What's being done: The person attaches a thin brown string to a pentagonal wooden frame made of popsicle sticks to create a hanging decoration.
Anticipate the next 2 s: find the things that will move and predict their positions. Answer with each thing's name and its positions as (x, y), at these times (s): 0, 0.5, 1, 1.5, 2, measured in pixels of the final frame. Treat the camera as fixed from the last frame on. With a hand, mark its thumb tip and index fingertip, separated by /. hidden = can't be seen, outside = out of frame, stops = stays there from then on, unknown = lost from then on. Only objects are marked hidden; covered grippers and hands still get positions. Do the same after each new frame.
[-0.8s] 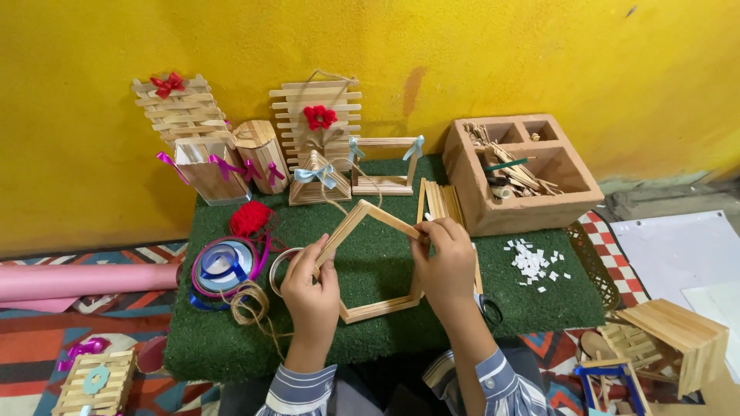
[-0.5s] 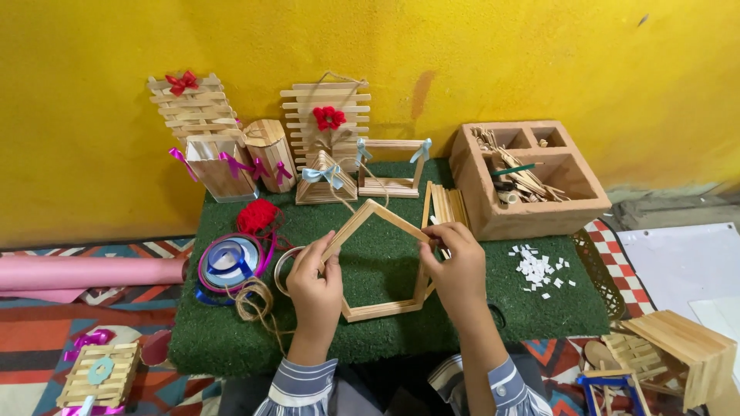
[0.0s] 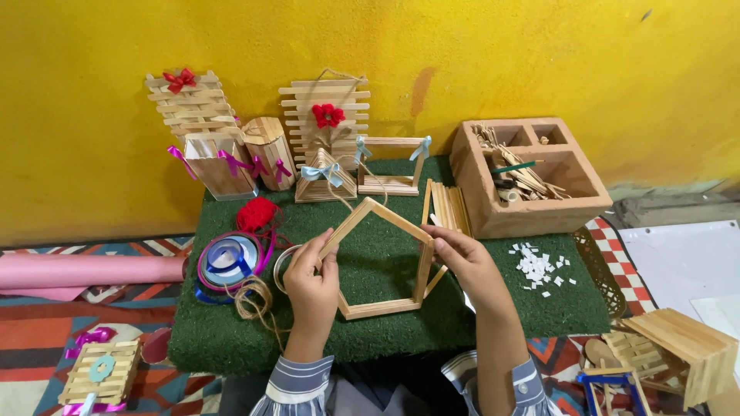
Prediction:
pentagonal popsicle-stick frame with twine loop: (375, 260) (367, 268) (377, 256) (387, 238) (377, 240)
left hand: (335, 247)/(333, 230) (317, 254)/(311, 239) (329, 254)/(293, 237) (401, 281)/(403, 271) (406, 283)/(401, 277)
right hand: (430, 245)/(425, 225) (426, 280)/(427, 249) (425, 288)/(440, 265) (406, 297)/(423, 286) (406, 298)/(414, 283)

